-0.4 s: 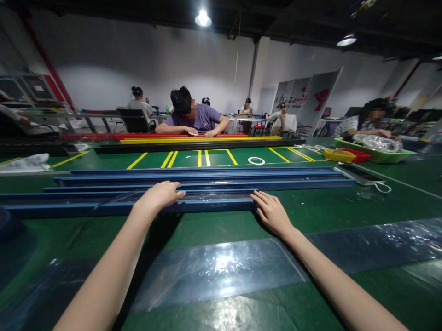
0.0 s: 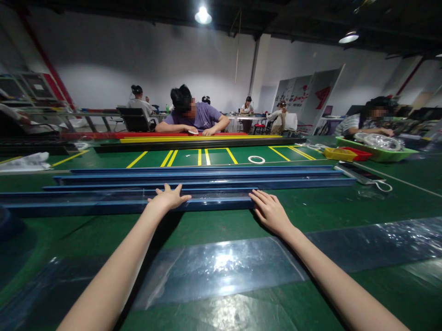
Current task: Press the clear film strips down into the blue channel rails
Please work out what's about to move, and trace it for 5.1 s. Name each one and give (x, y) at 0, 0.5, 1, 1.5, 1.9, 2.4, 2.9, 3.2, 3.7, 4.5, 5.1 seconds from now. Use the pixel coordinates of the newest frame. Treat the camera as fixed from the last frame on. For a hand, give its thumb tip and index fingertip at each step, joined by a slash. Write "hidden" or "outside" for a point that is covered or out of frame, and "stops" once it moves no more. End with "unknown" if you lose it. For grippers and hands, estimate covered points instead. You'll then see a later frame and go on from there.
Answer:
left hand: (191, 194)/(181, 184) (160, 187)/(140, 190) (166, 182)/(153, 182) (215, 198)/(208, 186) (198, 199)/(192, 187) (218, 201)/(218, 189) (210, 201)/(202, 196) (224, 210)/(224, 197) (224, 206)/(223, 195) (224, 207)/(223, 199) (226, 209)/(225, 198)

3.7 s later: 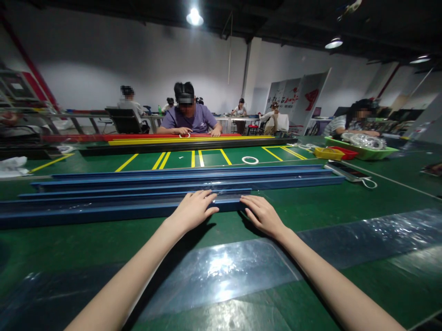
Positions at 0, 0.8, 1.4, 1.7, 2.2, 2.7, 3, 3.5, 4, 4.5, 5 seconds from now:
left hand: (218, 208)/(217, 197) (218, 210)/(217, 201) (220, 211)/(219, 200) (214, 207)/(206, 202) (214, 208)/(210, 201) (217, 211)/(215, 200) (213, 207)/(211, 198) (215, 208)/(215, 200) stops
right hand: (247, 210)/(240, 201) (249, 211)/(240, 201) (251, 209)/(243, 200) (252, 205)/(247, 201) (254, 204)/(249, 198) (253, 207)/(245, 197) (250, 211)/(240, 202) (262, 199)/(255, 193) (261, 202)/(251, 193) (260, 204)/(249, 195) (260, 205)/(248, 197)

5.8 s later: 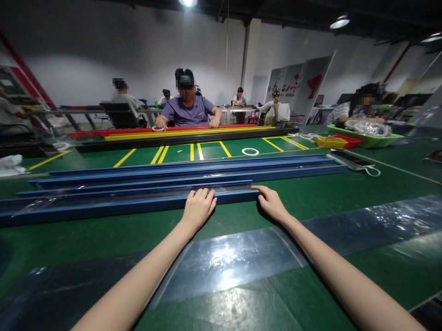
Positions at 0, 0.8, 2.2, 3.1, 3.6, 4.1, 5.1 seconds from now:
left hand: (215, 199)/(214, 193) (216, 199)/(214, 194) (215, 198)/(211, 198) (216, 200)/(210, 197) (217, 200)/(205, 200) (217, 200)/(206, 200) (216, 200)/(205, 196)

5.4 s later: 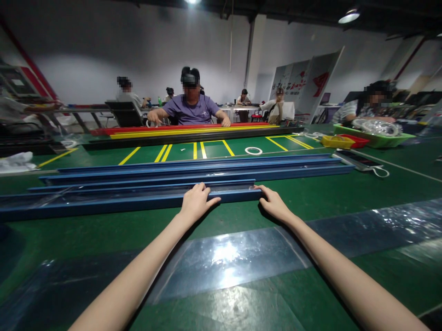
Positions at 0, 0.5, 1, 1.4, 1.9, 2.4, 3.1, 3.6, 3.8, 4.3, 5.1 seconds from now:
clear film strip: (162, 195) (162, 194) (162, 193) (163, 194) (163, 194) (163, 193) (159, 193) (156, 193) (157, 194) (153, 193) (164, 194)
blue channel rail: (136, 203) (135, 202) (136, 201) (136, 201) (136, 201) (136, 201) (131, 202) (127, 202) (127, 202) (125, 202) (148, 202)
right hand: (263, 200)/(252, 190) (263, 201)/(252, 191) (265, 196)/(258, 189) (266, 195)/(258, 190) (265, 196)/(256, 190) (265, 197)/(256, 190) (265, 186)/(257, 181) (226, 183)/(221, 182) (224, 185)/(220, 183) (226, 187)/(219, 183) (256, 187)/(246, 180)

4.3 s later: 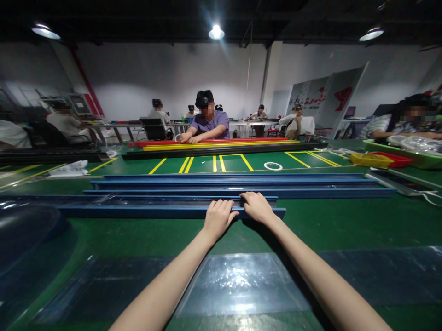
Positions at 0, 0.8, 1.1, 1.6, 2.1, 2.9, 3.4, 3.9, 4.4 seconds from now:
clear film strip: (180, 203) (188, 204) stops
blue channel rail: (156, 210) (175, 211) stops
left hand: (239, 213)/(233, 206) (241, 215)/(233, 209) (241, 215)/(231, 213) (241, 215)/(230, 215) (241, 214)/(228, 215) (241, 215)/(231, 213) stops
right hand: (247, 202)/(240, 198) (279, 206)/(267, 197) stops

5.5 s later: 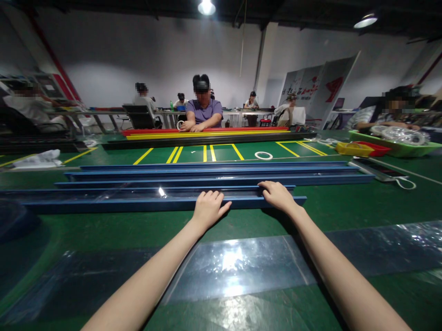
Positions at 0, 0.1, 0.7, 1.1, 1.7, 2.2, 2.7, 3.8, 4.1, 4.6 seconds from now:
clear film strip: (175, 195) (175, 194) (175, 195) (176, 194) (179, 194) (188, 194) (194, 194) stops
blue channel rail: (162, 202) (161, 202) (159, 202) (158, 202) (162, 202) (175, 203) (183, 203) stops
left hand: (230, 202)/(221, 201) (230, 202)/(221, 201) (231, 202)/(221, 202) (228, 199)/(222, 201) (213, 192)/(213, 197) (222, 196)/(218, 200) (232, 203)/(223, 202) (232, 204)/(221, 204) stops
right hand: (265, 190)/(257, 186) (265, 190)/(257, 186) (262, 190)/(258, 186) (240, 186)/(239, 188) (239, 185)/(241, 190) (258, 182)/(257, 190) (269, 182)/(269, 191) (268, 183)/(269, 191) (268, 183)/(268, 190) (261, 189)/(267, 190)

